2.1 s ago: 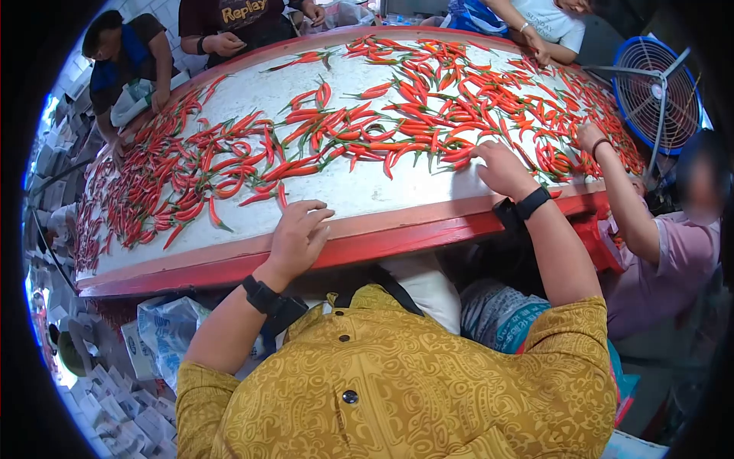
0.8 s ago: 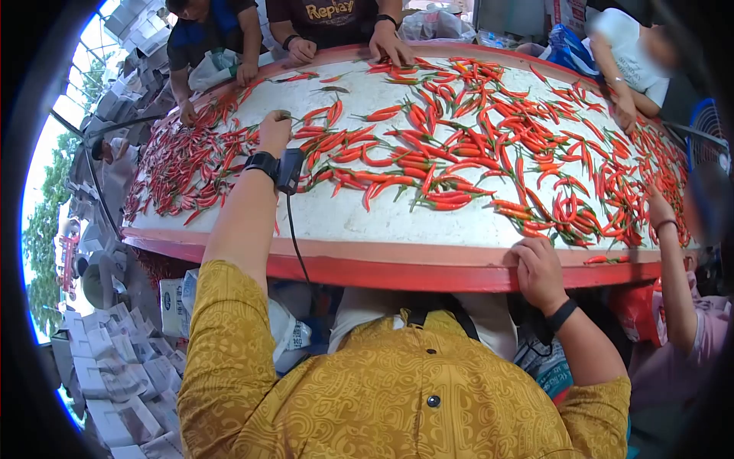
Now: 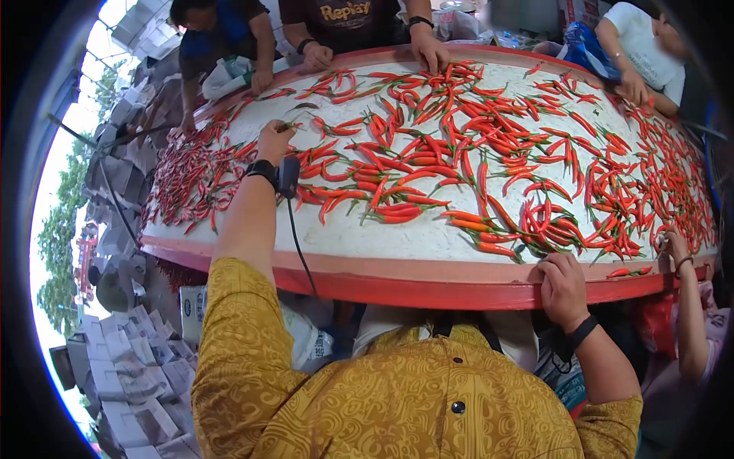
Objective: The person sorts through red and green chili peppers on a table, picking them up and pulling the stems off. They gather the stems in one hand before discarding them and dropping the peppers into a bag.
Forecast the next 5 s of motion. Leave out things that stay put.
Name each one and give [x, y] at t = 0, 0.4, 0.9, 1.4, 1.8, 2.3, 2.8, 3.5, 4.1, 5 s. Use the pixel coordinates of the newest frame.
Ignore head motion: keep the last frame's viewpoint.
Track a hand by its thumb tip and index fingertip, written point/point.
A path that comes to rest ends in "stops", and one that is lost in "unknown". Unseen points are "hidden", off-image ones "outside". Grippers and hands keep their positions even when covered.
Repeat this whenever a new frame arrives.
dark green chili pepper: [286, 126] [258, 241] hidden hidden hidden hidden hidden hidden hidden hidden
small green chili piece: hidden hidden hidden hidden [521, 230] [517, 204] [514, 205] [698, 264] hidden hidden
left hand: [293, 128]/[287, 127] [266, 241]/[267, 241] [270, 339]/[260, 327] [541, 273]/[535, 263] [517, 246]/[517, 227] [519, 217]/[516, 210] [512, 192]/[510, 192] [700, 268]/[701, 261] [695, 318]/[691, 321] [686, 257]/[688, 243]
right hand: [550, 276]/[546, 267] [580, 275]/[577, 269] [625, 245]/[617, 229] [648, 258]/[646, 247] [655, 266]/[654, 263] [670, 263]/[669, 261] [681, 262]/[680, 261] [700, 276]/[695, 278] [706, 236]/[709, 221] [708, 255]/[708, 251]

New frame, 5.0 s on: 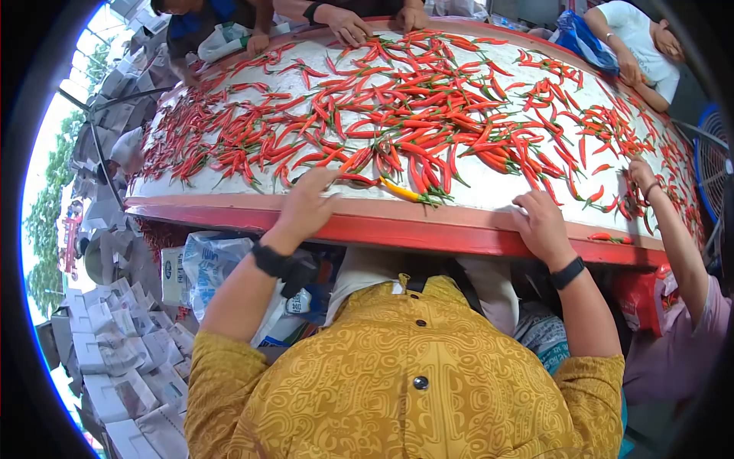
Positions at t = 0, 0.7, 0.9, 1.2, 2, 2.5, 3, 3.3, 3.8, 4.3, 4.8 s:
yellow chili pepper: [401, 192] [401, 192] [401, 192] [401, 192] [401, 192] [401, 192] [401, 192] [395, 198] [453, 201] hidden hidden
left hand: [337, 197]/[341, 174] [459, 133]/[458, 113] [408, 120]/[401, 106] [489, 164]/[493, 138] [422, 178]/[416, 165] [285, 175]/[279, 169] [311, 159]/[307, 152] [381, 205]/[379, 183] [444, 191]/[425, 193] [533, 321]/[519, 306] [664, 243]/[665, 233]
right hand: [517, 215]/[518, 206] [573, 226]/[573, 221] [584, 228]/[584, 223] [600, 231]/[600, 225] [631, 237]/[631, 233] [639, 240]/[637, 235] [656, 242]/[654, 238] [665, 243]/[664, 239] [672, 246]/[671, 242] [681, 250]/[681, 248] [691, 255]/[692, 248]

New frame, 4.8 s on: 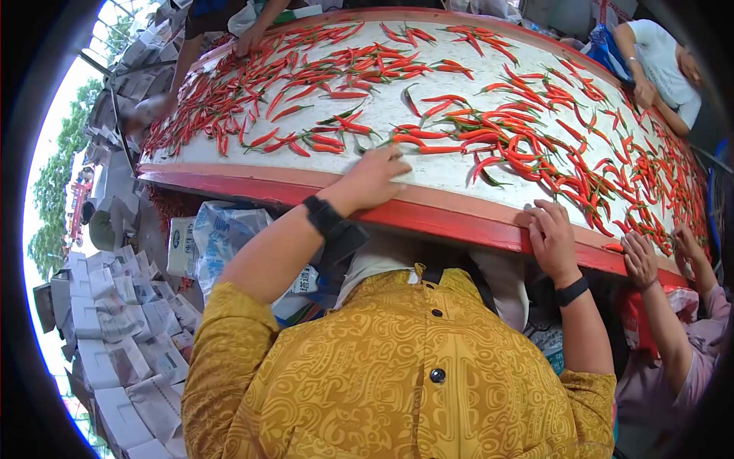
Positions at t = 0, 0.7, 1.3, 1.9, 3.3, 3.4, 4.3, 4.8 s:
left hand: [400, 185]/[407, 170] [369, 144]/[369, 131] [461, 141]/[456, 125] [585, 190]/[592, 176] [648, 226]/[653, 209] [649, 233]/[652, 215] [667, 214]/[671, 199] [679, 269]/[682, 255]
right hand: [536, 225]/[534, 211] [585, 238]/[583, 233] [614, 246]/[616, 236] [638, 255]/[639, 252] [672, 267]/[673, 265] [674, 269]/[676, 266] [688, 274]/[690, 269] [686, 210]/[683, 207]

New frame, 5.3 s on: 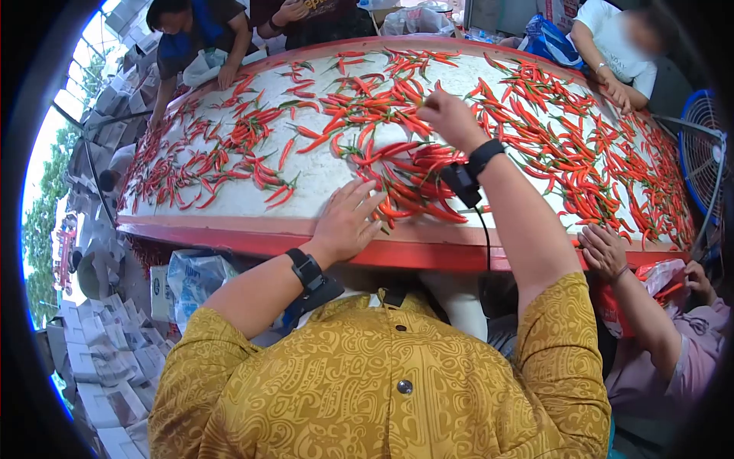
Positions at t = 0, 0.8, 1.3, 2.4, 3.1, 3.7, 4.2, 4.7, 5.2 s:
small bunch of red chili peppers: [422, 107] [539, 232] [569, 234] [616, 235] [656, 233] [661, 241] [674, 246] [679, 246] [684, 246]
dark green chili pepper: hidden hidden [505, 170] [607, 235] hidden hidden hidden hidden hidden
left hand: [378, 224]/[384, 195] [436, 200]/[433, 166] [502, 176]/[505, 165] [600, 237]/[612, 223] [589, 202]/[584, 181] [596, 173]/[588, 152] [613, 204]/[609, 184] [645, 231]/[647, 214] [661, 195]/[659, 178]
right hand: [420, 112]/[424, 108] [535, 227]/[534, 223] [567, 229]/[567, 227] [611, 240]/[611, 241] [654, 226]/[653, 225] [657, 236]/[660, 238] [672, 237]/[669, 239] [678, 238]/[676, 237] [684, 239]/[682, 239]

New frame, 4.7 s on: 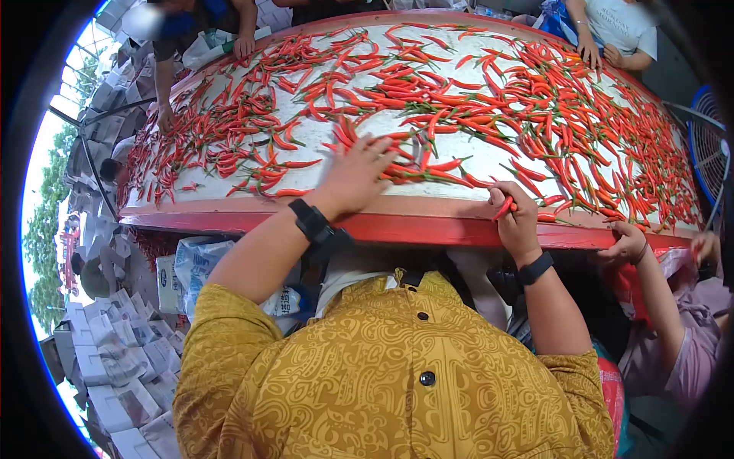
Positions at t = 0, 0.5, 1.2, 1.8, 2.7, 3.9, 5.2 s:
small bunch of red chili peppers: [505, 208] [548, 210] [592, 216] [623, 220] [654, 227] [677, 232] [700, 236]
red chili pepper: hidden hidden hidden hidden hidden [605, 129] [699, 223]
left hand: [385, 183]/[394, 155] [466, 119]/[460, 93] [464, 112]/[460, 87] [545, 132]/[546, 108] [600, 188]/[599, 168] [609, 141]/[604, 128] [700, 230]/[698, 220]
right hand: [493, 191]/[493, 190] [540, 196]/[539, 195] [586, 203]/[585, 203] [619, 209]/[618, 208] [652, 217]/[651, 216] [677, 223]/[676, 222] [699, 230]/[697, 225]

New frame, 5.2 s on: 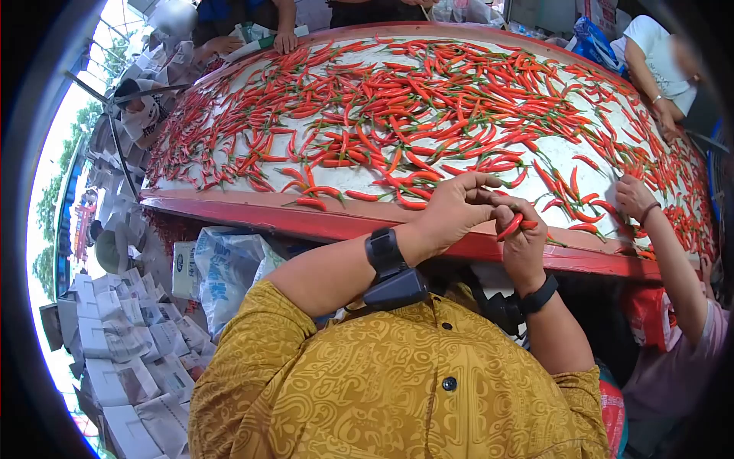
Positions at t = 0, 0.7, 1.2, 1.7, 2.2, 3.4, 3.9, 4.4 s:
small bunch of red chili peppers: [513, 225] [582, 243] [610, 250] [633, 254] [652, 258] [680, 263] [698, 262] [704, 259]
red chili pepper: hidden hidden hidden hidden hidden [615, 149] [698, 251] hidden
left hand: [498, 210]/[501, 188] [440, 132]/[442, 108] [464, 119]/[457, 104] [518, 138]/[513, 118] [593, 209]/[596, 179] [616, 150]/[611, 144] [694, 260]/[695, 252] [658, 227]/[661, 208]
right hand: [497, 209]/[492, 199] [588, 234]/[586, 226] [617, 246]/[614, 234] [637, 251]/[637, 238] [656, 253]/[656, 243] [682, 261]/[682, 252] [696, 259]/[695, 249] [705, 251]/[702, 251]

